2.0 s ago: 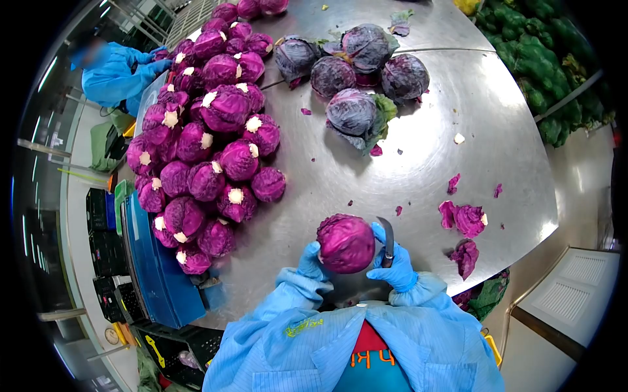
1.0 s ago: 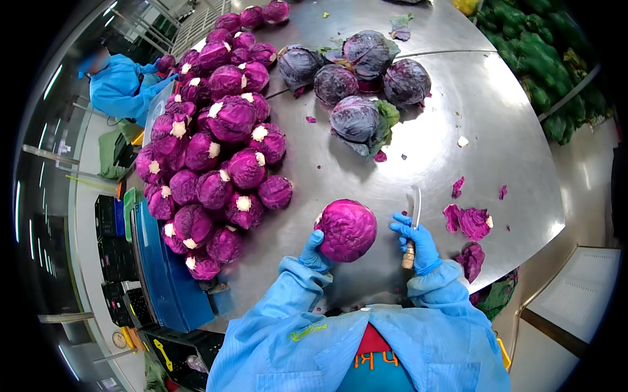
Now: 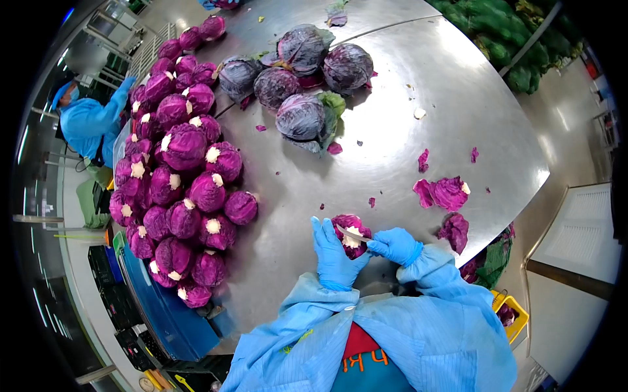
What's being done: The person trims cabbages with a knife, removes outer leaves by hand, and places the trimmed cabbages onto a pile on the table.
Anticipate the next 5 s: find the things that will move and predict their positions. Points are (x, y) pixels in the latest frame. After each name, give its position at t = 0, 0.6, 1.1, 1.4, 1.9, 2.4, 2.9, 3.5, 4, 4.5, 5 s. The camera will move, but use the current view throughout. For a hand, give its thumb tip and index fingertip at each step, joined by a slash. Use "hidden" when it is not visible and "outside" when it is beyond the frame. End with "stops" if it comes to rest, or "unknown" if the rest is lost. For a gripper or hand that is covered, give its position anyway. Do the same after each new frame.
peeled red cabbage: (350, 235) (353, 231) (350, 233) (356, 235) (354, 231) (328, 245) (327, 252) (313, 254) (316, 252) (316, 248) (321, 254)
curved knife with wooden handle: (365, 239) (358, 225) (383, 220) (375, 215) (362, 216) (429, 160) (350, 222) (385, 195) (331, 232) (325, 236) (317, 236)
left hand: (368, 251)/(326, 221) (372, 246)/(329, 216) (369, 248)/(328, 217) (376, 255)/(341, 220) (372, 239)/(352, 218) (343, 263)/(320, 226) (335, 262)/(307, 226) (311, 264)/(300, 229) (315, 262)/(308, 228) (318, 255)/(313, 225) (321, 262)/(324, 227)
right hand: (368, 245)/(375, 250) (362, 232)/(375, 238) (368, 224)/(371, 214) (368, 232)/(367, 214) (365, 236)/(374, 229) (427, 179)/(433, 157) (341, 236)/(340, 234) (383, 212)/(385, 200) (325, 250)/(319, 230) (333, 232)/(325, 225) (329, 255)/(309, 227)

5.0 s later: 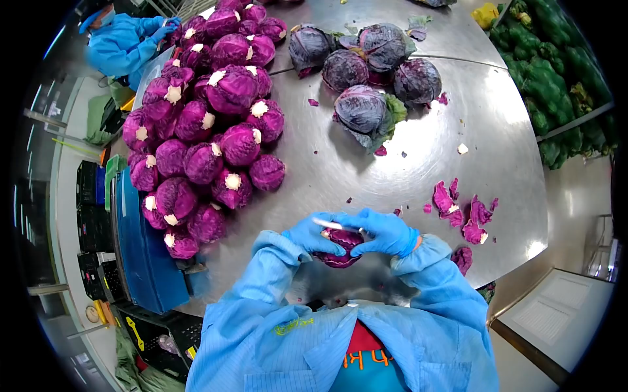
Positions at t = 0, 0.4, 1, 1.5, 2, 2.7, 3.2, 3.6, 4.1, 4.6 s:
peeled red cabbage: (339, 246) (344, 248) (343, 250) (332, 244) (332, 255) (331, 254) (333, 257) (336, 259) (333, 259) (355, 264)
curved knife with wooden handle: (348, 228) (356, 225) (366, 220) (441, 232) (362, 238) (359, 240) (363, 244) (369, 256) (462, 225) (419, 221)
left hand: (339, 254)/(350, 220) (345, 265)/(350, 219) (339, 269)/(344, 223) (329, 256)/(325, 219) (336, 276)/(320, 232) (337, 271)/(317, 232) (346, 272)/(314, 241) (348, 274)/(314, 241) (331, 273)/(327, 237) (349, 285)/(352, 238)
right hand: (354, 250)/(343, 217) (397, 179)/(397, 171) (356, 227)/(351, 225) (432, 237)/(440, 227) (351, 250)/(346, 242) (347, 255)/(351, 240) (352, 252)/(355, 244) (359, 257)/(364, 251) (443, 231)/(463, 218) (404, 225)/(405, 221)

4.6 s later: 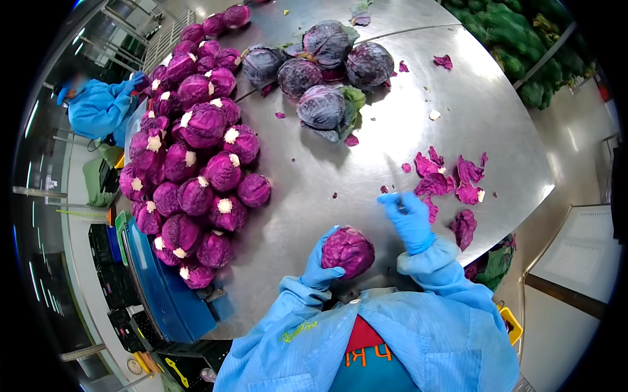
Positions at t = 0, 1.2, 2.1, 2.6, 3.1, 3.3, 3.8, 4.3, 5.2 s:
peeled red cabbage: (347, 253) (334, 238) (366, 229) (373, 222) (373, 220) (373, 230) (364, 229) (367, 226) (371, 226)
curved knife with wooden handle: (398, 196) (489, 199) (382, 226) (382, 233) (390, 219) (393, 205) (374, 231) (373, 221) (369, 204)
left hand: (344, 273)/(341, 229) (311, 240)/(332, 226) (377, 242)/(352, 209) (385, 238)/(351, 205) (386, 237)/(357, 204) (385, 246)/(360, 211) (375, 245)/(346, 213) (380, 244)/(350, 211) (384, 242)/(353, 217)
right hand: (385, 203)/(385, 199) (476, 201)/(489, 191) (387, 236)/(393, 237) (383, 243)/(395, 242) (386, 219)/(391, 227) (397, 193)/(397, 213) (377, 238)/(387, 240) (377, 224)/(387, 240) (376, 223)/(378, 212)

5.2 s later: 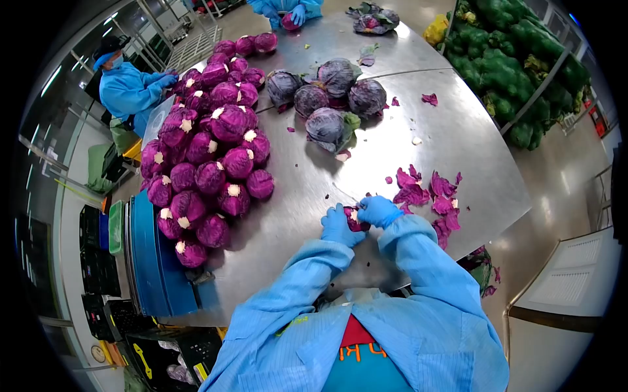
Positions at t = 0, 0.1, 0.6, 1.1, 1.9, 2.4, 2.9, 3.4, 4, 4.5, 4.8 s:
peeled red cabbage: (355, 219) (358, 221) (356, 224) (334, 235) (316, 243) (317, 241) (311, 241) (314, 241) (319, 240) (313, 241) (315, 244)
curved knife with wooden handle: (354, 200) (361, 202) (370, 195) (376, 204) (332, 221) (337, 219) (349, 224) (336, 229) (342, 229) (339, 227) (337, 225)
left hand: (365, 232)/(341, 210) (368, 232)/(343, 211) (361, 239)/(345, 209) (340, 246)/(329, 217) (324, 252)/(311, 231) (324, 245)/(315, 231) (312, 240)/(309, 229) (330, 256)/(301, 225) (333, 253)/(317, 222) (325, 262)/(311, 224) (319, 253)/(305, 233)
right hand: (359, 215)/(362, 209) (364, 209)/(367, 204) (365, 208)/(370, 208) (373, 219)/(371, 210) (323, 234)/(327, 228) (329, 231)/(332, 224) (339, 228)/(338, 225) (323, 239)/(332, 238) (334, 241)/(341, 245) (387, 217)/(391, 216) (324, 237)/(331, 232)

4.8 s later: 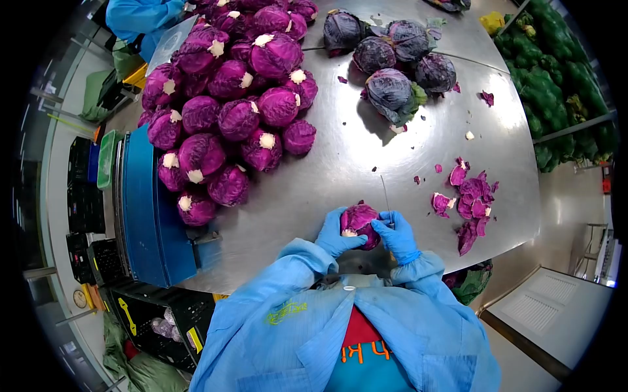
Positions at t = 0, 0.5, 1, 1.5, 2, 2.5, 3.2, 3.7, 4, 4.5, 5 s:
curved knife with wooden handle: (389, 210) (386, 204) (419, 194) (389, 205) (430, 184) (379, 190) (368, 193) (416, 188) (387, 202) (392, 213) (414, 217)
left hand: (365, 239)/(348, 209) (373, 237)/(356, 201) (373, 237)/(359, 197) (375, 237)/(360, 197) (372, 238)/(359, 201) (375, 236)/(364, 195) (367, 233)/(344, 201) (366, 238)/(340, 205) (373, 242)/(358, 195) (374, 238)/(355, 194) (375, 234)/(349, 193)
right hand: (374, 221)/(378, 214) (370, 215)/(373, 210) (417, 197)/(420, 199) (374, 219)/(381, 216) (417, 194)/(424, 192) (374, 206)/(381, 202) (360, 211)/(368, 205) (406, 200)/(414, 195) (375, 211)/(378, 192) (377, 216)/(385, 203) (401, 223)/(402, 228)

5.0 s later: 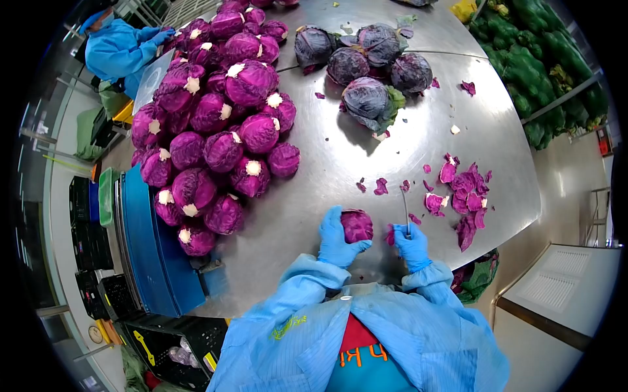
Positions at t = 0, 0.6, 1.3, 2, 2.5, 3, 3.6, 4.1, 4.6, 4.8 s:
peeled red cabbage: (354, 227) (345, 228) (342, 222) (342, 222) (350, 226) (353, 226) (345, 225) (340, 229) (350, 228) (349, 230)
curved knife with wooden handle: (407, 221) (362, 226) (394, 232) (370, 215) (378, 231) (379, 219) (406, 249) (376, 209) (369, 195) (374, 194)
left hand: (369, 244)/(337, 209) (350, 228)/(324, 209) (341, 212)/(324, 204) (340, 213)/(330, 207) (358, 226)/(328, 211) (363, 230)/(332, 212) (349, 224)/(324, 208) (350, 229)/(326, 211) (362, 249)/(334, 210) (357, 252)/(333, 212)
right hand: (395, 230)/(396, 234) (366, 233)/(360, 217) (386, 235)/(382, 230) (359, 226)/(365, 226) (371, 233)/(376, 230) (367, 222)/(373, 233) (392, 231)/(395, 236) (356, 221)/(362, 197) (358, 208)/(362, 207) (361, 204)/(363, 208)

